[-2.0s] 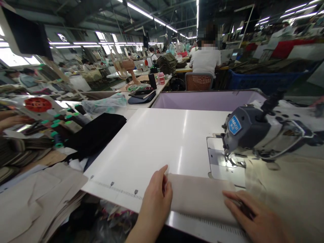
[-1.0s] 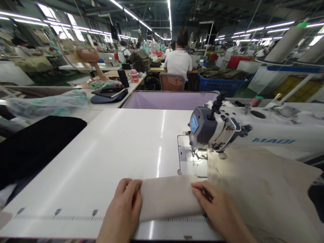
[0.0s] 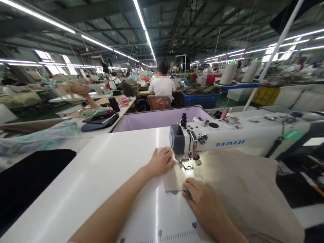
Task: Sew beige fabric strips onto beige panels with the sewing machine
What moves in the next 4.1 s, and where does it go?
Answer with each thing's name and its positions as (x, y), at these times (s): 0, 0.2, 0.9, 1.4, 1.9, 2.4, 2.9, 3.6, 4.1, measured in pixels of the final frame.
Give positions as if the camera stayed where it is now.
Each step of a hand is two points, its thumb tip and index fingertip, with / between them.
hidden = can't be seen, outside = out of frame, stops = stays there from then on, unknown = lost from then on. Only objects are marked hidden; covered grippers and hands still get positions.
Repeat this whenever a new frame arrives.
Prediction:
beige fabric piece: (175, 175) (175, 174) (175, 173) (172, 161) (170, 156) (169, 152) (167, 149) (151, 185) (152, 186)
dark thread snips: (186, 194) (186, 192) (186, 191) (186, 192) (184, 179) (185, 183) (185, 184) (187, 190) (187, 188)
left hand: (173, 162)/(175, 157) (173, 159)/(175, 156) (173, 158)/(174, 157) (178, 177)/(179, 180) (179, 178)/(184, 178) (176, 172)/(183, 167) (176, 172)/(181, 166) (178, 184)/(184, 180) (182, 181)/(185, 175)
right hand: (189, 194)/(182, 191) (188, 192)/(182, 188) (187, 191)/(184, 189) (190, 193)/(184, 188) (188, 182)/(182, 177) (189, 185)/(184, 183) (191, 187)/(184, 183) (190, 190)/(182, 184) (192, 190)/(183, 185)

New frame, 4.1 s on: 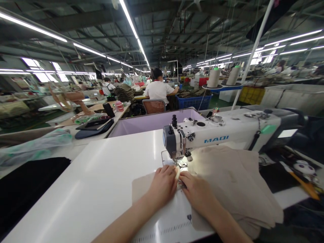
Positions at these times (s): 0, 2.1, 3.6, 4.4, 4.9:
beige fabric piece: (149, 186) (154, 194) (152, 178) (152, 178) (154, 167)
left hand: (177, 179)/(180, 173) (155, 167)/(156, 169) (178, 179)/(180, 171) (177, 185)/(181, 174) (177, 182)/(178, 183)
right hand: (187, 186)/(178, 182) (190, 187)/(180, 176) (186, 191)/(178, 187) (187, 193)/(178, 187) (184, 183)/(178, 180)

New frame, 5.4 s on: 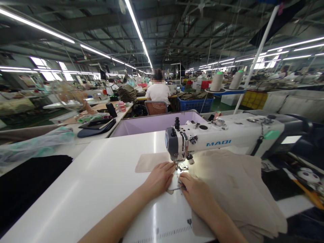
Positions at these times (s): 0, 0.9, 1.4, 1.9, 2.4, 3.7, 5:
beige fabric piece: (154, 162) (178, 211) (177, 201) (175, 189) (177, 215) (180, 210) (174, 182)
dark thread snips: (181, 185) (184, 192) (182, 183) (181, 180) (188, 195) (184, 194) (182, 189)
left hand: (172, 175)/(178, 170) (176, 189)/(182, 184) (176, 181)/(180, 177) (172, 175)/(177, 166) (174, 199)/(180, 182) (176, 201)/(183, 187) (178, 196)/(180, 175)
right hand: (184, 186)/(178, 184) (188, 194)/(180, 189) (185, 184)/(180, 180) (184, 182)/(179, 180) (188, 196)/(181, 192) (189, 196)/(179, 190) (186, 191)/(177, 184)

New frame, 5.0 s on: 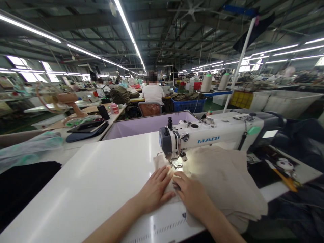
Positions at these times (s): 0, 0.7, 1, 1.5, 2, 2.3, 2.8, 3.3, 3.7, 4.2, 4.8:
beige fabric piece: (169, 181) (157, 131) hidden hidden hidden hidden hidden hidden hidden hidden hidden
beige fabric piece: hidden (211, 175) (211, 179) (210, 178) (193, 190) (161, 173) (157, 198) (163, 196) (161, 203) (159, 206) (160, 207)
dark thread snips: (177, 186) (204, 205) (213, 201) (217, 200) (207, 226) (208, 184) (199, 208) (190, 201) stops
left hand: (173, 194)/(174, 173) (158, 178)/(164, 168) (161, 183)/(169, 173) (161, 183)/(168, 172) (173, 196)/(184, 193) (135, 177)/(145, 170) (128, 216)/(138, 213) (137, 197)/(138, 207) (134, 204)/(132, 215) (133, 191)/(137, 193) (122, 177)/(125, 175)
right hand: (180, 188)/(172, 182) (204, 207)/(201, 208) (203, 200)/(208, 209) (208, 195)/(211, 204) (198, 223)/(189, 223) (195, 178)/(189, 181) (188, 206)/(189, 213) (178, 200)/(181, 197) (179, 201)/(178, 203) stops

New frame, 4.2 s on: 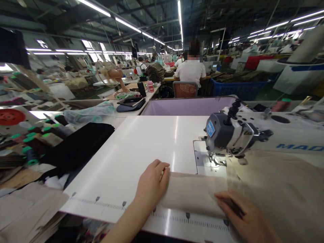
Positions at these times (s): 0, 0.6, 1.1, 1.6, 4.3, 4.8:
dark thread snips: (234, 207) (233, 206) (237, 212) (236, 207) hidden (235, 198)
left hand: (168, 168)/(171, 170) (158, 151)/(160, 149) (194, 200)/(191, 182) (167, 182)/(165, 186) (164, 180)/(167, 178) (171, 181)/(173, 177)
right hand: (218, 199)/(215, 199) (218, 198)/(215, 197) (221, 206)/(216, 201) (219, 201)/(217, 199) unknown

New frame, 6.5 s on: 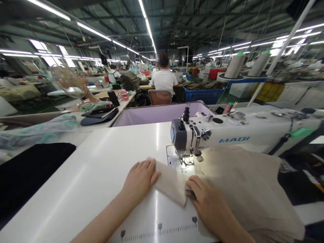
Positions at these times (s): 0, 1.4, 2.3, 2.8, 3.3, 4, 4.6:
beige fabric piece: (170, 181) (175, 166) (170, 149) (169, 146) (168, 144) stops
dark thread snips: (190, 193) (186, 184) (184, 174) (184, 174) (185, 174) (184, 174) hidden
left hand: (158, 172)/(157, 166) (173, 153)/(175, 149) (179, 174)/(183, 174) (178, 171)/(184, 167) (178, 169)/(183, 168) (177, 169)/(183, 163) (177, 169)/(183, 163)
right hand: (196, 195)/(185, 190) (190, 186)/(183, 183) (191, 177)/(182, 173) (191, 178)/(182, 174) (191, 178)/(181, 174) (190, 181)/(181, 176) unknown

